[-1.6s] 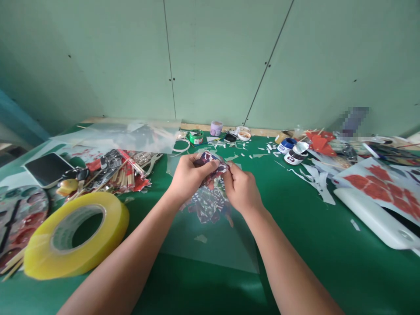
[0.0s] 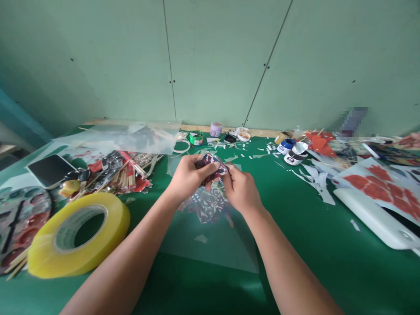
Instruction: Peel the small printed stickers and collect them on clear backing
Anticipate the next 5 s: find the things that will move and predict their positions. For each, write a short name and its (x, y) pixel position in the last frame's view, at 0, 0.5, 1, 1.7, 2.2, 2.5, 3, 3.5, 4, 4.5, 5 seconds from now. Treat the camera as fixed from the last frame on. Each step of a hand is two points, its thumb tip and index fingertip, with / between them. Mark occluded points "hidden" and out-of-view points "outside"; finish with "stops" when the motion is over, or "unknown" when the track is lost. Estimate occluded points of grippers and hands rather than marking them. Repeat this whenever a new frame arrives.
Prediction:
purple printed sticker cutout: (213, 164) (214, 165) (215, 167) (215, 170) (217, 171) (216, 172) (218, 173) (218, 175) (217, 176) stops

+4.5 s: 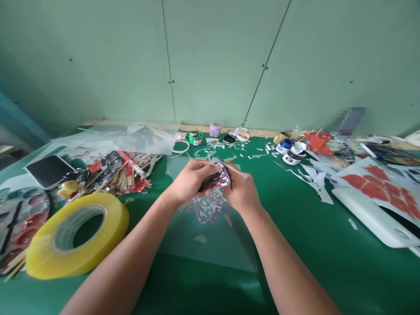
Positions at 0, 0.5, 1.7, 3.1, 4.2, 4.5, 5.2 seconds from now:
purple printed sticker cutout: (215, 176) (216, 178) (211, 177) (211, 166) (204, 158) stops
small scissors: hidden hidden (222, 171) (233, 166) hidden hidden (222, 167)
left hand: (221, 164)/(212, 182) (223, 168)/(215, 185) (222, 167)/(209, 185) (218, 157)/(212, 166) (222, 160)/(214, 169) (222, 161)/(211, 172) (219, 158)/(213, 169)
right hand: (221, 170)/(214, 170) (221, 171)/(216, 173) (221, 172)/(214, 170) (224, 158)/(230, 173) (227, 167)/(220, 168) (225, 168)/(219, 167) (225, 168)/(217, 165)

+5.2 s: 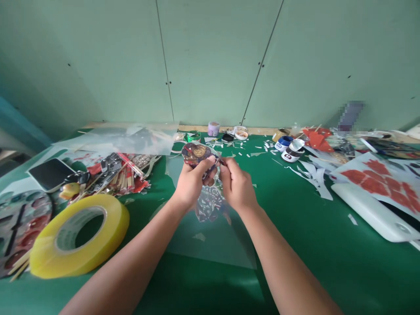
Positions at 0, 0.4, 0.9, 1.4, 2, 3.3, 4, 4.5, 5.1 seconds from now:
right hand: (222, 167)/(215, 164) (219, 168)/(215, 169) (219, 169)/(215, 172) (218, 169)/(215, 173) (219, 169)/(219, 177) (223, 166)/(219, 172) (221, 166)/(222, 178) (223, 165)/(224, 176) (224, 167)/(223, 174)

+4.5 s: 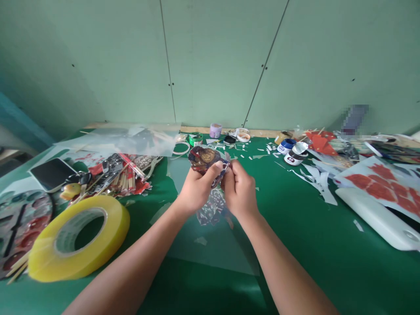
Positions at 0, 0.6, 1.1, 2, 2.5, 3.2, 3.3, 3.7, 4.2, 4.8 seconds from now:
purple printed sticker cutout: (208, 162) (209, 162) (207, 162) (205, 161) (206, 162) (211, 163) (217, 171) stops
left hand: (221, 162)/(212, 176) (222, 163)/(213, 176) (221, 164)/(209, 175) (219, 164)/(205, 174) (219, 166)/(204, 177) (214, 156)/(208, 160) (222, 164)/(209, 167) (221, 162)/(212, 174) (221, 162)/(215, 172) (220, 160)/(216, 168)
right hand: (226, 168)/(226, 179) (226, 170)/(225, 177) (225, 172)/(225, 181) (222, 172)/(221, 181) (222, 173)/(221, 183) (226, 171)/(224, 181) (226, 173)/(222, 177) (223, 173)/(216, 179) (223, 173)/(216, 174) (226, 171)/(218, 171)

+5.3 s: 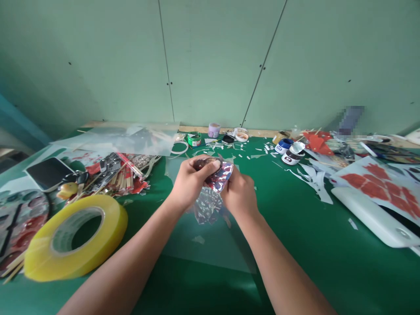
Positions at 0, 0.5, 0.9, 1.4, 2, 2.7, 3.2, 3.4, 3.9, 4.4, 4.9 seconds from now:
left hand: (222, 162)/(211, 173) (224, 162)/(215, 173) (221, 160)/(213, 171) (225, 163)/(214, 175) (223, 156)/(216, 164) (220, 161)/(214, 169) (217, 161)/(211, 170) (220, 163)/(212, 173) (219, 164)/(210, 174) stops

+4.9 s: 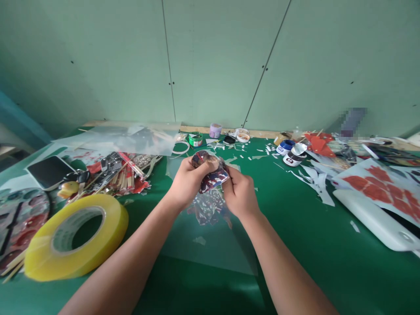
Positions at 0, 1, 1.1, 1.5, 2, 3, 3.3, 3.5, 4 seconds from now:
purple printed sticker cutout: (210, 170) (211, 171) (211, 171) (212, 172) (210, 171) (210, 175) (215, 175) stops
right hand: (223, 173)/(212, 170) (223, 173)/(213, 173) (223, 173)/(213, 173) (224, 174)/(215, 173) (222, 173)/(215, 180) (221, 175)/(216, 183) (222, 179)/(212, 169) (222, 178)/(211, 167) (220, 178)/(215, 170)

